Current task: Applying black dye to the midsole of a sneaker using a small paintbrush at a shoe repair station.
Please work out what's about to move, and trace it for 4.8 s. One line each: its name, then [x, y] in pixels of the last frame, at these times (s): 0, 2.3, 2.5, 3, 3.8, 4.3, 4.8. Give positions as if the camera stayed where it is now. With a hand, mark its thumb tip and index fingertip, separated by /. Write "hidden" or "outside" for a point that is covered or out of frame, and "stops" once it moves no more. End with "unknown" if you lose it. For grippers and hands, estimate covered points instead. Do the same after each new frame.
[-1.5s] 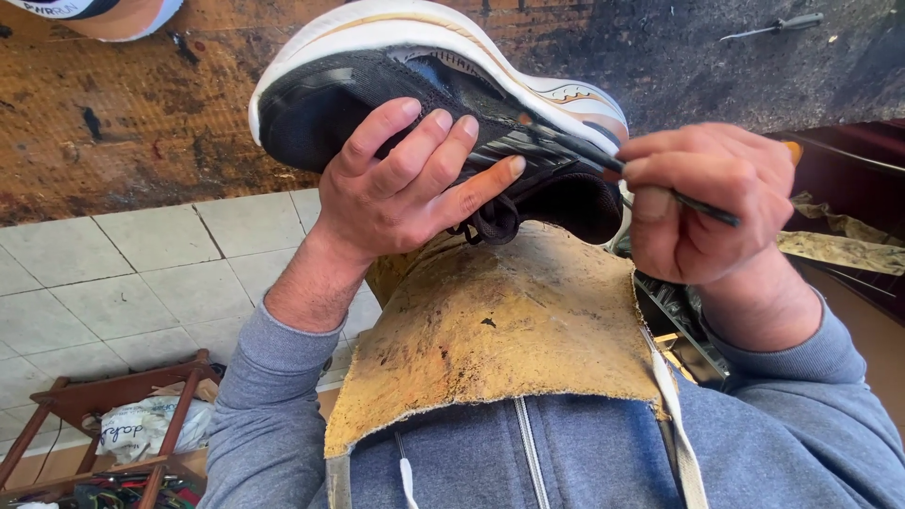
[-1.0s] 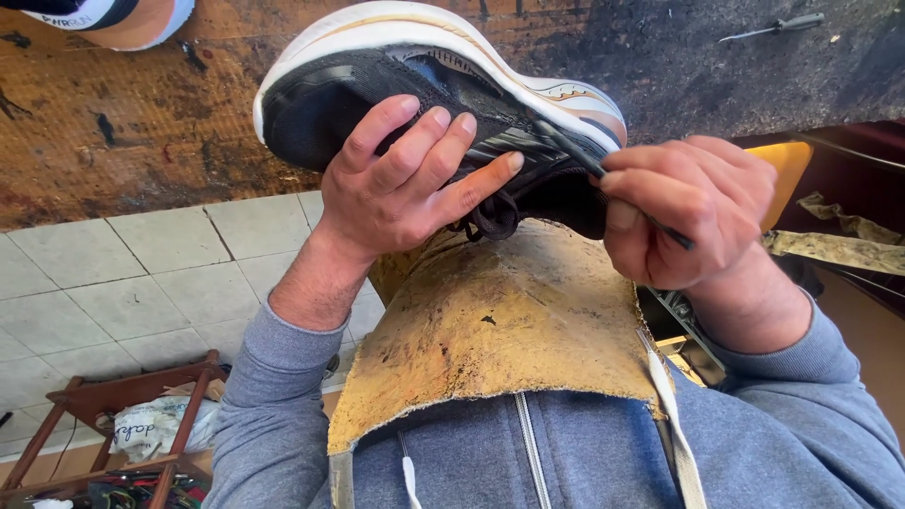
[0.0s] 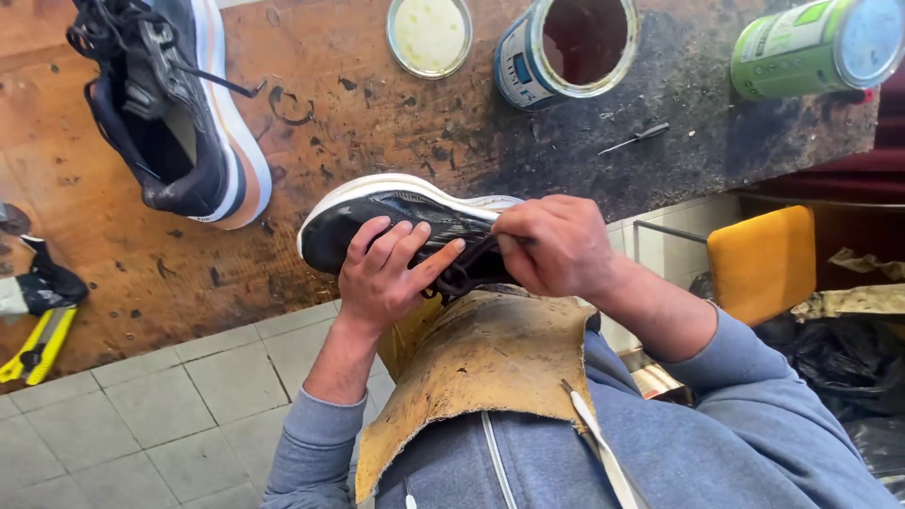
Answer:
black sneaker with white sole: [417, 229] [438, 231] [436, 233] [427, 225] [422, 216] stops
small dark-handled paintbrush: [491, 218] hidden hidden [548, 293] [487, 253] [470, 249] [471, 243]

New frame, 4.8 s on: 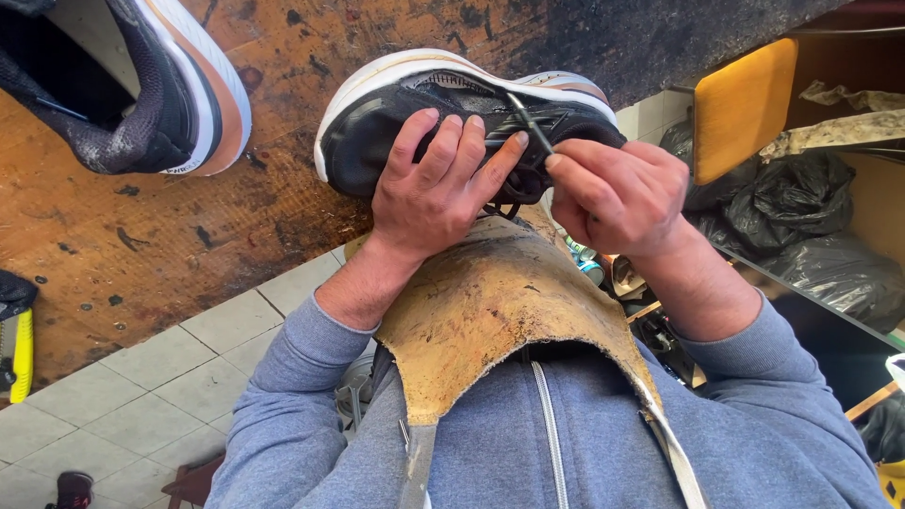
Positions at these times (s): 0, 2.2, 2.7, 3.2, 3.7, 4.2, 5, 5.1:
black sneaker with white sole: [467, 123] [493, 116] [499, 108] [482, 102] [472, 108] stops
small dark-handled paintbrush: [549, 150] hidden hidden hidden [615, 166] [587, 149] [556, 146] [550, 142]
left hand: [491, 165]/[522, 132] [498, 162]/[537, 124] [500, 153]/[542, 117] [499, 134]/[530, 108] [502, 135]/[527, 114] [502, 140]/[526, 118] stops

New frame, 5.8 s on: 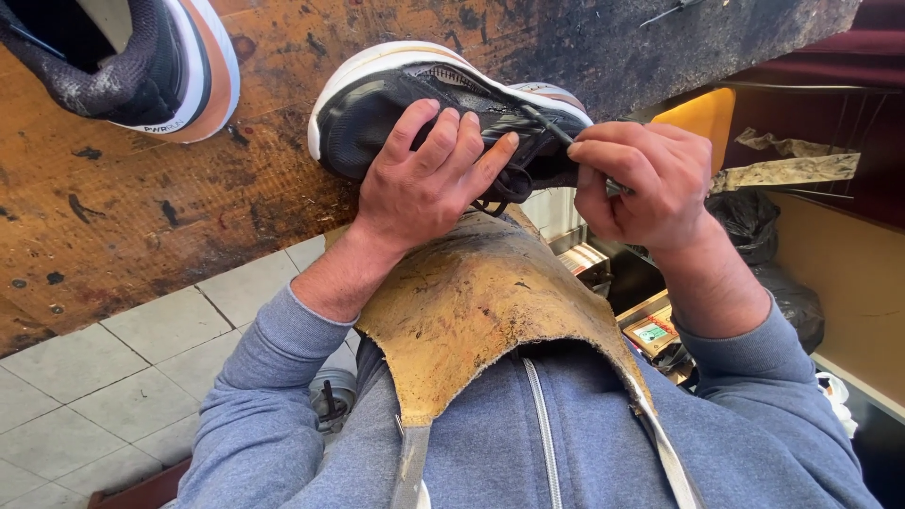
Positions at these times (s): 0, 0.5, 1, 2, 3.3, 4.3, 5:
small dark-handled paintbrush: [570, 141] [556, 140] [549, 153] [576, 151] [590, 149] [547, 154] [559, 161]
right hand: [591, 158]/[578, 153] [582, 153]/[568, 152] [568, 181]/[548, 163] [595, 167]/[581, 161] [602, 166]/[589, 159] [572, 184]/[549, 167] [581, 185]/[556, 170]

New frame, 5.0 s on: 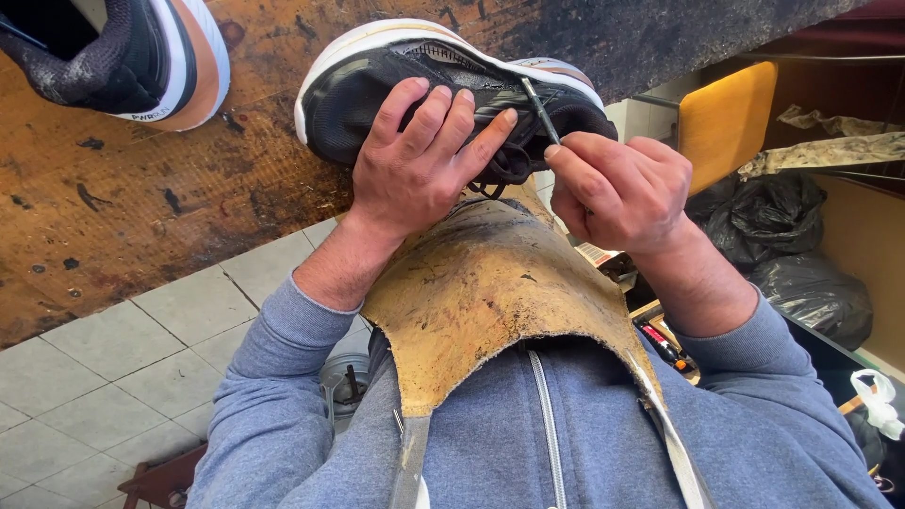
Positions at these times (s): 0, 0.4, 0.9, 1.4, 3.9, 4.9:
small dark-handled paintbrush: [554, 140] [548, 140] [550, 136] [656, 103] [776, 94] [549, 109]
right hand: [579, 165]/[552, 150] [567, 173]/[546, 155] [574, 177]/[552, 159] [711, 122]/[693, 112] [901, 151]/[777, 139] [562, 124]/[554, 111]

